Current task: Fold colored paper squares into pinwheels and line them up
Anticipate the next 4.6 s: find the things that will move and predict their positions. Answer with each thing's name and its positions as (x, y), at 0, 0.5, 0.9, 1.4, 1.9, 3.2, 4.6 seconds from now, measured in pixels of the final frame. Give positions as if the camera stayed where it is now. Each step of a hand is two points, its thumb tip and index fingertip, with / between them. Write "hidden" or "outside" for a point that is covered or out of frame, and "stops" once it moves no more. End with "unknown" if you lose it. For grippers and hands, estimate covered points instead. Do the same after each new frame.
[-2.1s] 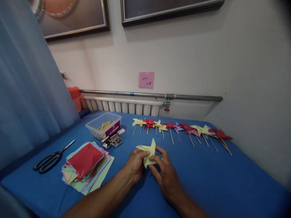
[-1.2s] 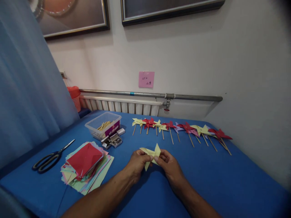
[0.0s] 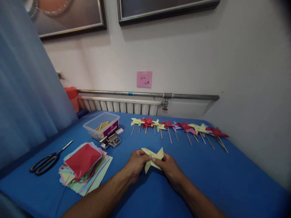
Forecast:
left hand: (154, 157)/(152, 158) (156, 159)/(154, 159) (157, 160)/(152, 159) (153, 160)/(150, 158) (148, 152)/(145, 153) (115, 139)/(115, 141) (115, 137)/(116, 138)
right hand: (151, 157)/(149, 156) (151, 159)/(149, 157) (154, 157)/(154, 158) (152, 155)/(150, 156) (153, 157)/(153, 157) (155, 157)/(156, 158) (155, 156)/(155, 158)

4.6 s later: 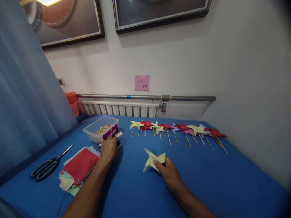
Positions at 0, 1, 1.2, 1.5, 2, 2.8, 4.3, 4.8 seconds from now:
small metal thumbtack: hidden hidden hidden hidden (141, 153) (154, 161) (152, 161) (151, 161)
left hand: (114, 141)/(115, 142) (133, 151)/(134, 156) (132, 152)/(133, 154) (130, 153)/(130, 153) (137, 152)/(138, 155) (153, 160)/(153, 161) (150, 160)/(150, 163) (149, 159)/(148, 162)
right hand: (153, 158)/(154, 160) (153, 159)/(155, 161) (153, 159)/(154, 160) (153, 158)/(155, 159) (154, 156)/(155, 157) (152, 156)/(153, 156) (154, 157)/(152, 159) (151, 157)/(149, 155)

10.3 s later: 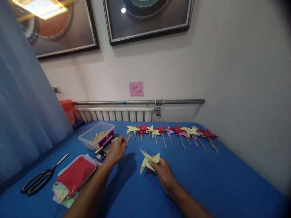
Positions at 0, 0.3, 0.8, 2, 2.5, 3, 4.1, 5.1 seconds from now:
left hand: (123, 142)/(126, 142) (142, 163)/(145, 167) (142, 167)/(144, 168) stops

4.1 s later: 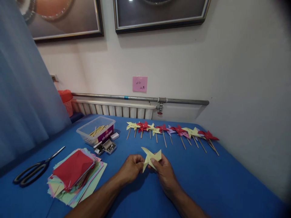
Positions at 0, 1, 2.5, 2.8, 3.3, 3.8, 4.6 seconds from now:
yellow paper pinwheel: (151, 157) (152, 158) (140, 145) (140, 145) (157, 131) (172, 127) (173, 128)
wooden stick: hidden hidden (142, 163) (142, 163) (160, 144) (174, 137) (175, 138)
small metal thumbtack: hidden hidden (140, 144) (140, 144) (157, 131) hidden hidden
left hand: (145, 165)/(144, 167) (145, 166)/(145, 167) (143, 158)/(141, 159) (143, 158)/(140, 159) (144, 155)/(141, 157) (145, 158)/(142, 160) (146, 168)/(147, 173)
right hand: (151, 157)/(152, 155) (152, 157)/(152, 156) (142, 171)/(144, 176) (143, 171)/(143, 176) (162, 150)/(161, 154) (177, 141)/(177, 143) (145, 182)/(147, 190)

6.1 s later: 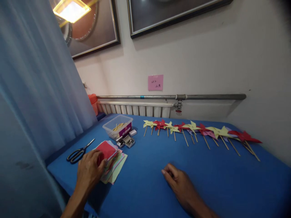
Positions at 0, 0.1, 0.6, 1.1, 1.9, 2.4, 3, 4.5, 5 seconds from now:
red paper square: (105, 151) (105, 151) (106, 151) (104, 150) (101, 138) (165, 149) (167, 152) (172, 156) (172, 155)
left hand: (104, 158)/(103, 154) (104, 157)/(104, 153) (108, 158)/(106, 154) (106, 155)/(106, 161) (98, 142)/(98, 140) unknown
right hand: (162, 169)/(167, 178) (162, 169)/(168, 178) (162, 169)/(167, 178) (162, 169)/(167, 178) (162, 169)/(166, 178) (171, 148)/(165, 148) (171, 149)/(170, 151) (171, 149)/(169, 154) (169, 151)/(168, 152)

